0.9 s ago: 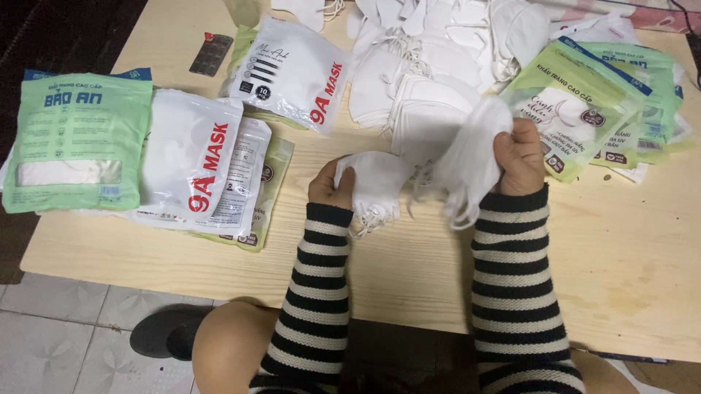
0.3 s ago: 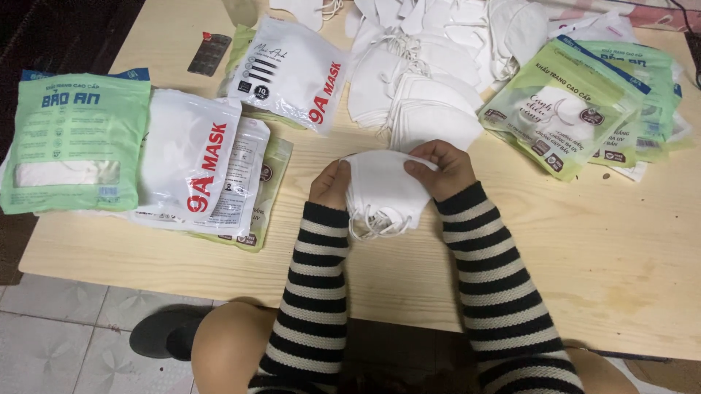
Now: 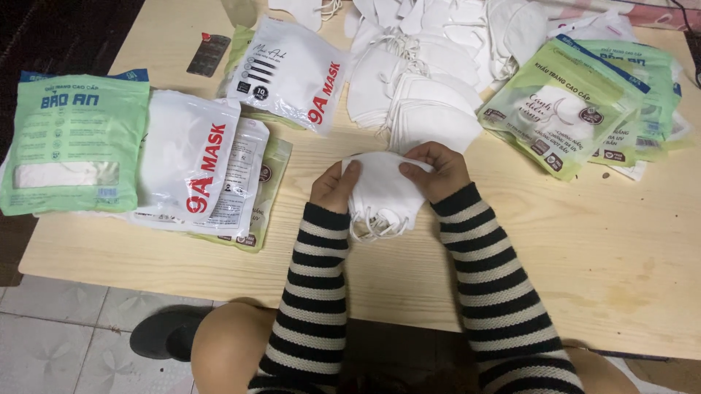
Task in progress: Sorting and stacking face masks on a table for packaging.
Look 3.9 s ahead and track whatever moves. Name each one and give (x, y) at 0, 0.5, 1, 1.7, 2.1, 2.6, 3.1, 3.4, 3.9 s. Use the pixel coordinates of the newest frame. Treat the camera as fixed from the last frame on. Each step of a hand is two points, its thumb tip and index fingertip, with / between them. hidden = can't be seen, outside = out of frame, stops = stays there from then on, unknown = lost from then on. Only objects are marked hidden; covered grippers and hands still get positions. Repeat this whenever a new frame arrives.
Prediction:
white face mask: (384, 186) (422, 170) (382, 186) hidden hidden hidden hidden hidden hidden
white face mask: hidden hidden hidden (438, 132) (459, 120) (386, 182) hidden hidden hidden
left hand: (360, 161)/(363, 154) (354, 163)/(358, 155) (361, 166)/(365, 159) (365, 170)/(367, 160) (357, 168)/(359, 158) (345, 163)/(352, 157) (356, 167)/(358, 158) stops
right hand: (400, 166)/(407, 158) (441, 147)/(450, 137) (397, 164)/(401, 159) (441, 154)/(483, 112) (491, 122)/(500, 121) (406, 166)/(411, 165) (449, 138)/(456, 134) (439, 153)/(480, 119) (442, 152)/(480, 117)

